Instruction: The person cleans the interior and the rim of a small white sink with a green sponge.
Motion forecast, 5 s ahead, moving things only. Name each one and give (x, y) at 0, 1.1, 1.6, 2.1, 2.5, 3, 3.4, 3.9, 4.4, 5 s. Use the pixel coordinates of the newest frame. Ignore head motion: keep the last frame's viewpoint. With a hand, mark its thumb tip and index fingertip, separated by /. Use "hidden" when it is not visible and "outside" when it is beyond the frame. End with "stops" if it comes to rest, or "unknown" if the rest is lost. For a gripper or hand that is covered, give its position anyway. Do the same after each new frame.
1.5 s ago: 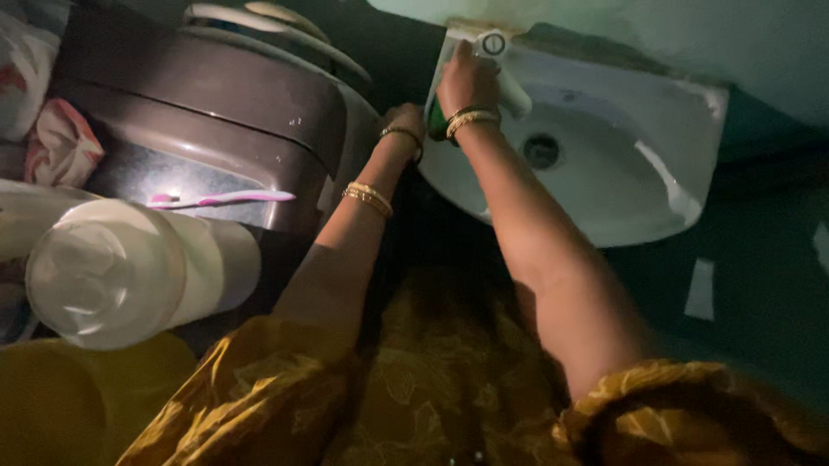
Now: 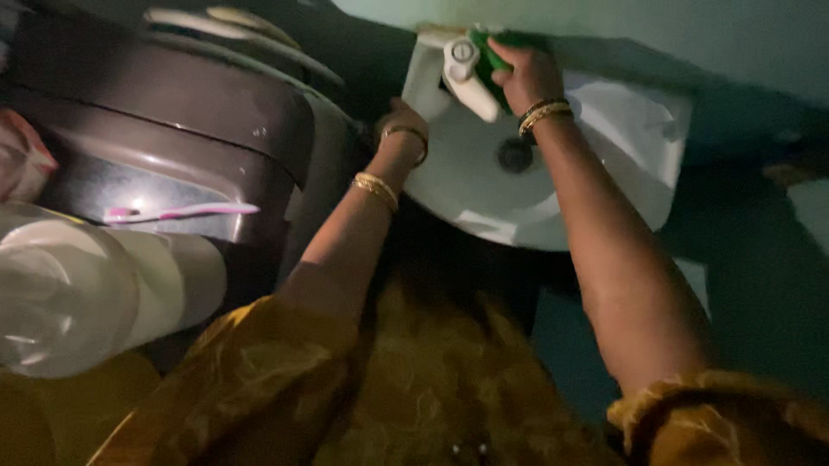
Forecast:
green scrub brush: (490, 58) (580, 104) (541, 109) (611, 122) (648, 130) (666, 109) (651, 122) (546, 128) (642, 137) (661, 142)
left hand: (414, 135)/(395, 115) (416, 132)/(390, 107) (419, 145)/(389, 98) (412, 150)/(391, 109) (412, 146)/(392, 116) (444, 81)/(436, 29) (464, 77)/(441, 26) (470, 72)/(439, 28) (469, 73)/(438, 33) (465, 82)/(438, 38)
right hand: (493, 76)/(488, 42) (578, 113)/(580, 84) (550, 112)/(566, 86) (619, 114)/(629, 94) (659, 118)/(669, 115) (676, 108)/(703, 92) (670, 123)/(688, 105) (574, 115)/(574, 113) (657, 129)/(660, 127) (671, 136)/(687, 122)

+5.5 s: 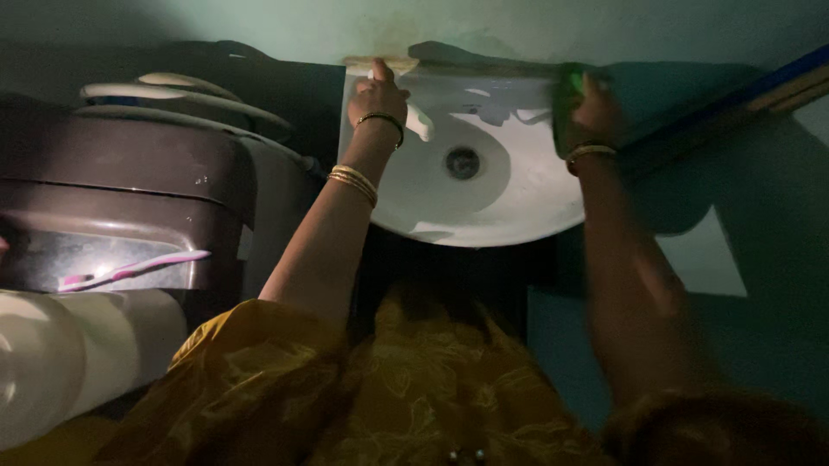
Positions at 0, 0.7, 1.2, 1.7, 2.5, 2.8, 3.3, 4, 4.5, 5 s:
green scrub brush: (569, 104) (525, 96) (537, 122) (468, 98) (512, 193) (501, 180) (450, 164) (416, 176) (404, 151) (417, 181)
left hand: (404, 94)/(379, 62) (405, 90)/(376, 47) (400, 94)/(370, 55) (388, 113)/(369, 97) (370, 122)/(361, 98) (361, 122)/(353, 91) (360, 125)/(352, 92) (364, 84)/(370, 119) (360, 90)/(362, 127) (376, 114)/(363, 125)
right hand: (582, 99)/(591, 76) (512, 111)/(515, 104) (519, 148)/(519, 151) (472, 125)/(478, 130) (516, 174)/(514, 169) (512, 179)/(504, 161) (458, 150)/(458, 148) (408, 160)/(409, 155) (403, 114)/(392, 106) (390, 162)/(412, 161)

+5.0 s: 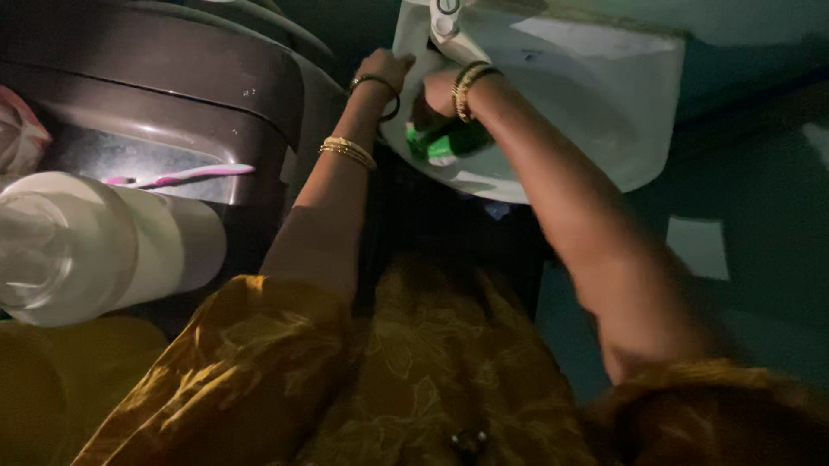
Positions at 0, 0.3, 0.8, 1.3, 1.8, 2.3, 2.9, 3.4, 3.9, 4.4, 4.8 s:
green scrub brush: (447, 140) (533, 169) (655, 101) (522, 61) (524, 40) (532, 36) (465, 42) (452, 50) (468, 32) (467, 23) (449, 67)
left hand: (413, 55)/(397, 67) (398, 79)/(378, 46) (401, 98)/(386, 42) (398, 88)/(373, 39) (402, 86)/(379, 34) (402, 92)/(379, 34) (402, 80)/(380, 35) (401, 82)/(378, 31) stops
right hand: (420, 114)/(445, 116) (524, 138)/(534, 145) (644, 97)/(655, 88) (522, 62)/(521, 33) (530, 41)/(537, 12) (540, 31)/(543, 1) outside/(482, 7) outside outside outside (444, 50)/(460, 32)

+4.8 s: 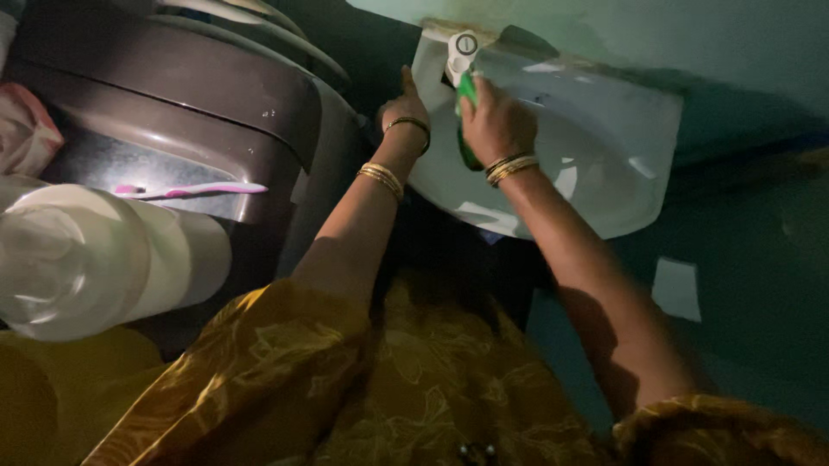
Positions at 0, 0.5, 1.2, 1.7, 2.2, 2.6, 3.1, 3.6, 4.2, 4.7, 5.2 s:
green scrub brush: (468, 114) (444, 100) (499, 65) (514, 95) (497, 108) (480, 98) (518, 94) (510, 83) (506, 60) (608, 115) (573, 95)
right hand: (465, 99)/(480, 84) (432, 92)/(442, 74) (495, 30)/(497, 20) (523, 62)/(525, 57) (455, 116)/(460, 92) (428, 91)/(431, 77) (521, 76)/(533, 57) (524, 70)/(528, 50) (507, 81)/(506, 48) (613, 109)/(624, 107) (574, 101)/(589, 90)

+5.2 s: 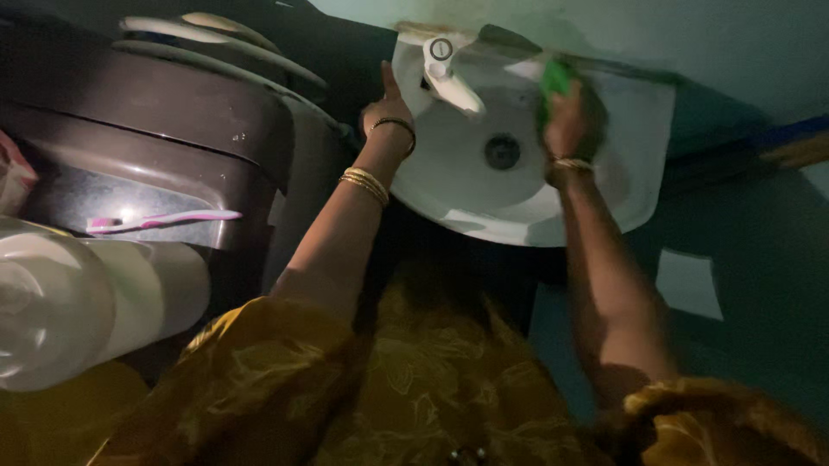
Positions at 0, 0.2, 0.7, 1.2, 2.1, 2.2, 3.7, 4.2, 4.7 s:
green scrub brush: (554, 91) (627, 112) (489, 85) (591, 109) (530, 98) (558, 100) (531, 97) (582, 121) (520, 103)
left hand: (401, 114)/(380, 63) (400, 117)/(381, 67) (399, 134)/(386, 71) stops
right hand: (556, 96)/(570, 84) (641, 99)/(660, 99) (490, 98)/(500, 77) (608, 109)/(618, 99) (526, 110)/(532, 88) (553, 113)/(557, 90) (521, 110)/(531, 95) (558, 146)/(567, 132) (521, 128)/(519, 117)

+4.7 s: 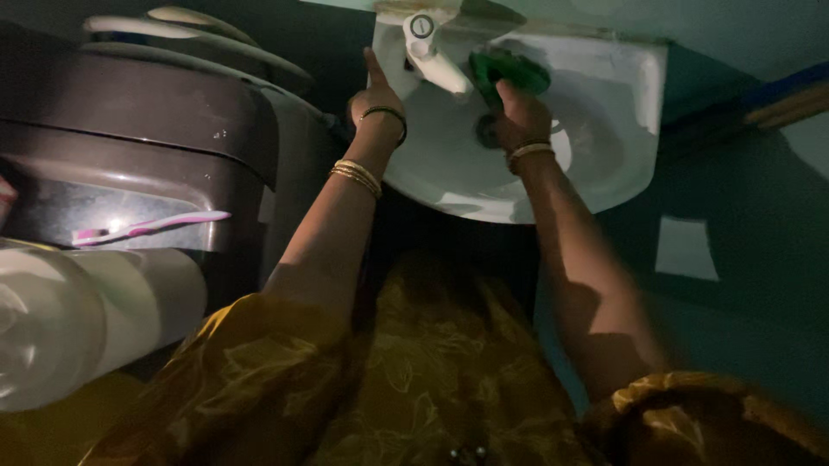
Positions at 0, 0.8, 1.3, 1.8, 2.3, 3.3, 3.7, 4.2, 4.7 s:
green scrub brush: (505, 75) (495, 110) (498, 104) (478, 128) (527, 158) (440, 168) (405, 124) (552, 180) (478, 181)
left hand: (386, 116)/(365, 51) (385, 109)/(359, 50) (386, 110)/(369, 47) (391, 106)/(367, 45) (389, 106)/(365, 49) (396, 82)/(381, 70) (375, 69)/(363, 92) (374, 115)/(368, 115) (378, 94)/(369, 108)
right hand: (508, 101)/(505, 90) (498, 110)/(494, 115) (486, 124)/(489, 101) (482, 121)/(493, 118) (528, 141)/(530, 139) (458, 139)/(456, 136) (429, 103)/(416, 91) (557, 162)/(560, 161) (495, 154)/(493, 154)

